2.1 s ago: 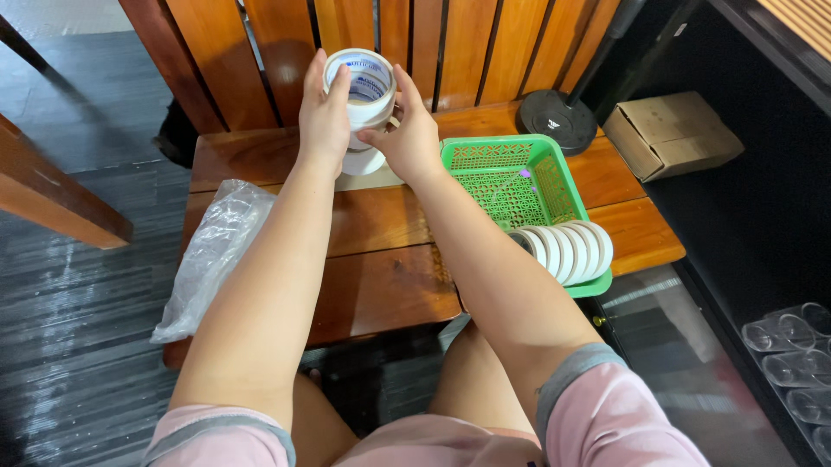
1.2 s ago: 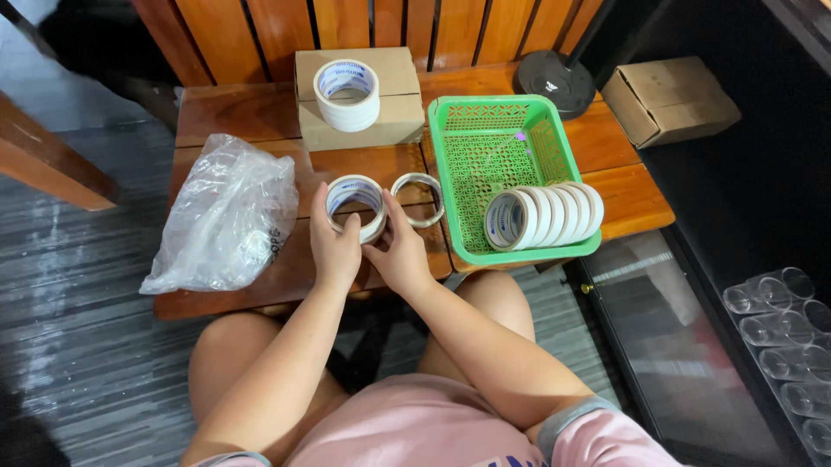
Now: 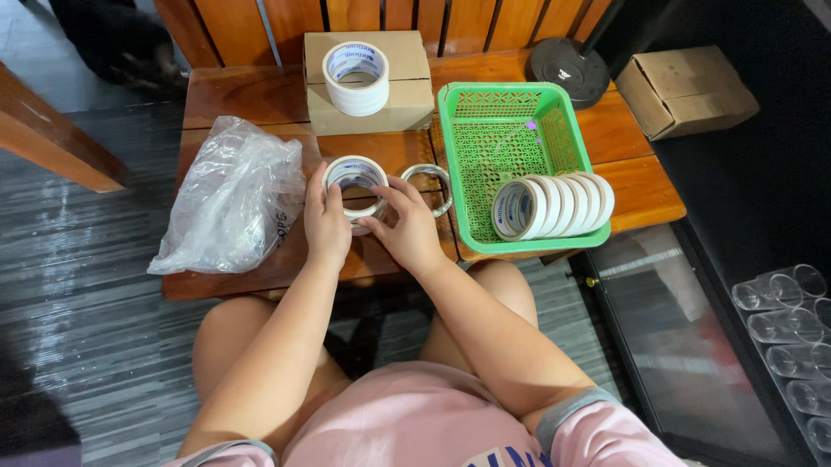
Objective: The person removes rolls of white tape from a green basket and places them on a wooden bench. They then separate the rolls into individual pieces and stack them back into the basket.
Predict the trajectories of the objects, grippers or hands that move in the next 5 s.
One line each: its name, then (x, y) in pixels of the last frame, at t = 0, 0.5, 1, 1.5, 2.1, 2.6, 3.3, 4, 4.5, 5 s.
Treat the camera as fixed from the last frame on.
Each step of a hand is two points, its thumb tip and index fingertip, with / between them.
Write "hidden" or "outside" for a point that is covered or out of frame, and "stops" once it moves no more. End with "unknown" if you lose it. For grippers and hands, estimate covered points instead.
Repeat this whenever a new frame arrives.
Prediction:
white tape roll: hidden hidden hidden hidden hidden hidden hidden (360, 187) (414, 172) (516, 195)
left hand: (331, 185)/(324, 162) (327, 187)/(324, 168) (343, 197)/(325, 166) (374, 229)/(325, 162) (366, 232)/(313, 161) (366, 228)/(315, 163) (357, 230)/(318, 165) (368, 222)/(325, 165) (432, 183)/(393, 137) (540, 182)/(511, 162)
right hand: (361, 219)/(376, 188) (359, 220)/(375, 189) (361, 220)/(372, 202) (364, 220)/(370, 207) (358, 224)/(360, 209) (352, 224)/(356, 217) (350, 222)/(357, 217) (363, 210)/(360, 198) (433, 200)/(434, 182) (517, 220)/(539, 199)

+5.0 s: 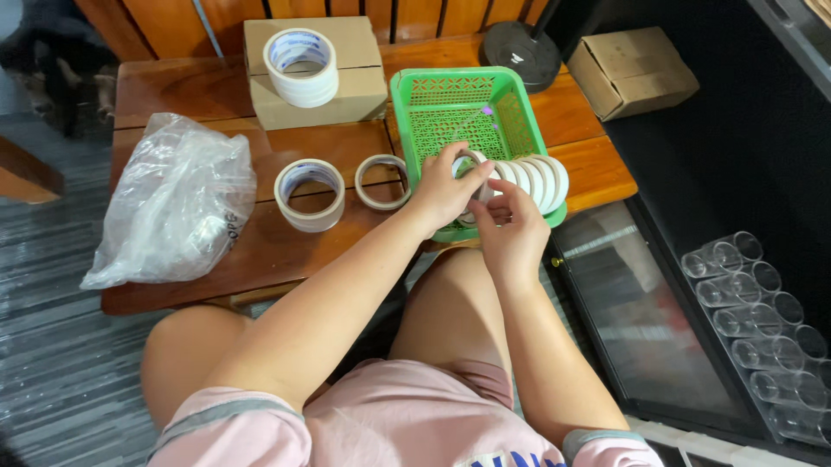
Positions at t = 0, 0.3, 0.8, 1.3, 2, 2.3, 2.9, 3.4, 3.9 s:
row of white tape rolls: (527, 184) (527, 184) (521, 186) (522, 187) (519, 189) (517, 191) (511, 197) (513, 198) (511, 187)
white tape roll: (473, 179) (473, 184) (480, 192) (482, 196) (480, 198) (479, 200) (475, 210) (474, 208) (471, 192)
left hand: (494, 165)/(467, 146) (496, 166)/(468, 156) (496, 167)/(465, 159) (492, 171)/(467, 162) (506, 166)/(490, 153) (509, 172)/(494, 161) (531, 166)/(539, 158) (534, 168)/(536, 156) (533, 143)/(528, 143)
right hand: (474, 204)/(494, 182) (479, 208)/(493, 186) (514, 188)/(541, 172) (558, 184)/(565, 158) (558, 181)/(557, 162) (556, 182)/(556, 173) (549, 184)/(552, 171) (554, 180)/(559, 167) (570, 170)/(569, 158)

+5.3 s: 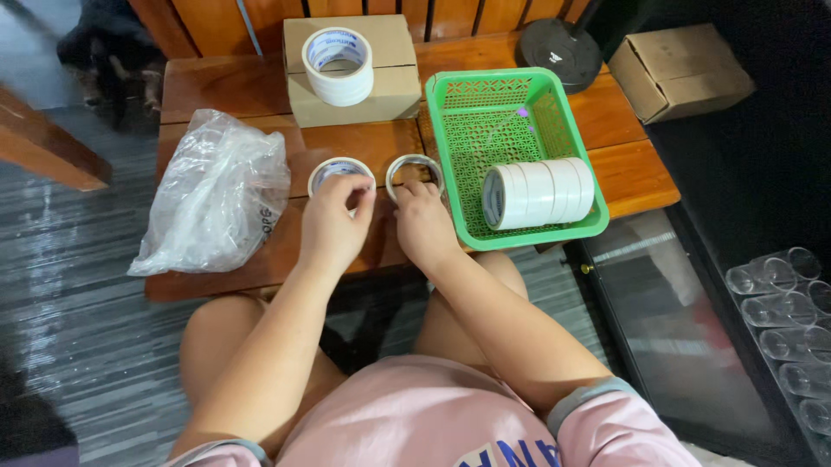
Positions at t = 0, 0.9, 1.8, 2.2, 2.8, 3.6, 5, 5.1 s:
white tape roll: (414, 180) (400, 177) (490, 192) stops
left hand: (372, 192)/(371, 182) (379, 162)/(377, 140) (497, 175)/(496, 153) (499, 183)/(501, 159) (500, 183)/(504, 163) (505, 181)/(507, 165) (332, 193)/(313, 165) (330, 193)/(312, 166)
right hand: (399, 215)/(397, 200) (400, 210)/(408, 190) (490, 221)/(506, 202) (485, 224)/(502, 205) (487, 224)/(501, 208) (486, 222)/(506, 207) (359, 219)/(358, 198) (359, 219)/(358, 198)

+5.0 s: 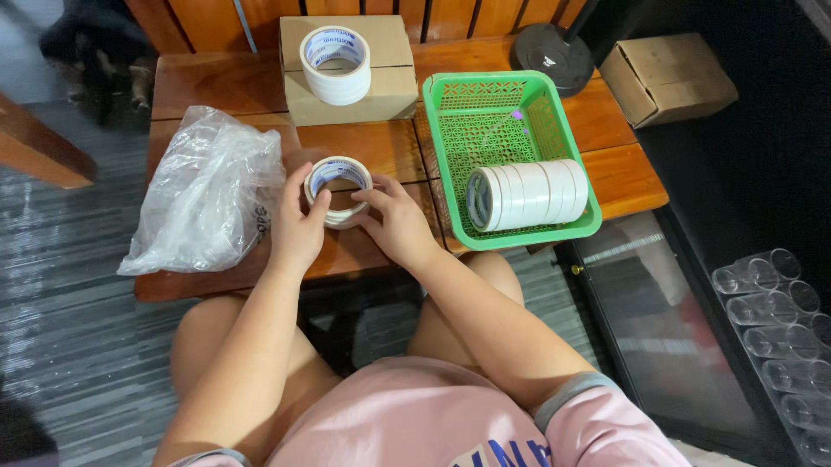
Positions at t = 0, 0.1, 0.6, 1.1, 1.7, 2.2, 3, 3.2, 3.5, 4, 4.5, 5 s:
white tape roll: hidden hidden hidden (341, 180) (396, 166) (477, 182) (476, 196) (477, 198) (479, 201) (485, 201) (487, 203) (481, 198)
left hand: (328, 191)/(309, 162) (325, 191)/(308, 163) (347, 224)/(308, 166) (353, 218)/(307, 160) (403, 207)/(362, 137) (486, 210)/(473, 145) (496, 198)/(483, 162) (498, 199)/(486, 164) (499, 204)/(486, 171) (514, 207)/(507, 162) (512, 209)/(513, 169) (503, 194)/(501, 158)
right hand: (355, 217)/(355, 196) (355, 217)/(354, 196) (354, 214)/(355, 200) (358, 209)/(355, 190) (427, 199)/(427, 177) (477, 223)/(496, 212) (477, 230)/(490, 222) (477, 228)/(491, 223) (479, 227)/(491, 225) (481, 229)/(490, 228) (482, 228)/(491, 228) (479, 222)/(487, 221)

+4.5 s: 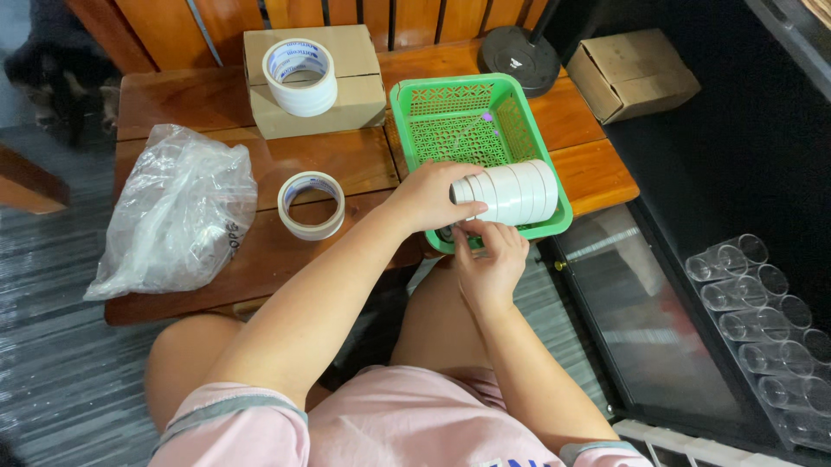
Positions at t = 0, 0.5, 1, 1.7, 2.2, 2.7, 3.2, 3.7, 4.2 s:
white tape roll: hidden hidden hidden hidden hidden (314, 198) (312, 197) (337, 179) (421, 183)
left hand: (483, 209)/(483, 170) (472, 195)/(469, 160) (327, 195)/(310, 164) (323, 241)/(307, 201) (327, 235)/(303, 192) (326, 233)/(290, 184) (325, 235)/(287, 184) (349, 221)/(308, 154) (432, 199)/(419, 136)
right hand: (455, 230)/(463, 229) (451, 224)/(458, 223) (355, 227)/(357, 205) (329, 235)/(325, 209) (328, 231)/(326, 204) (329, 227)/(338, 197) (331, 225)/(338, 197) (371, 206)/(367, 182) (429, 222)/(439, 209)

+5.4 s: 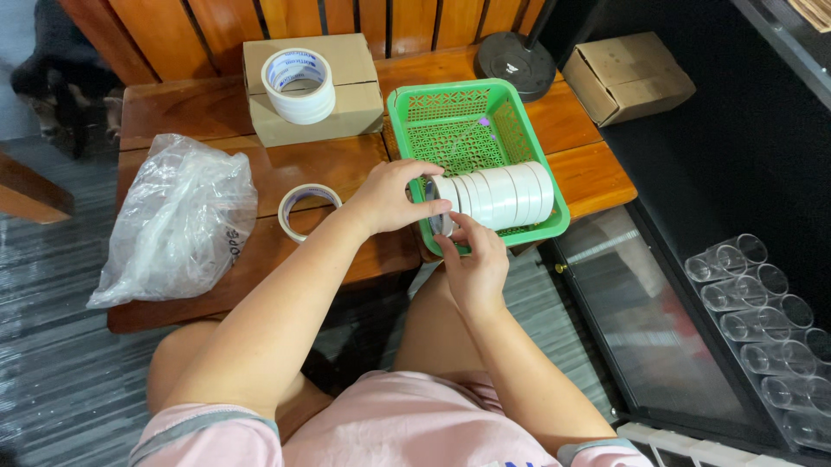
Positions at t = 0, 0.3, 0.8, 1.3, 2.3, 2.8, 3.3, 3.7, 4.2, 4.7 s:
left hand: (449, 207)/(443, 171) (450, 205)/(442, 176) (456, 200)/(450, 175) (454, 201)/(453, 176) (381, 174)/(391, 162) (307, 222)/(289, 190) (316, 246)/(298, 202) (318, 245)/(294, 206) (318, 245)/(297, 233) (318, 246)/(297, 234)
right hand: (434, 236)/(452, 217) (435, 236)/(450, 216) (438, 233)/(454, 213) (440, 233)/(456, 214) (405, 235)/(409, 218) (330, 247)/(327, 211) (331, 240)/(328, 216) (331, 241)/(330, 220) stops

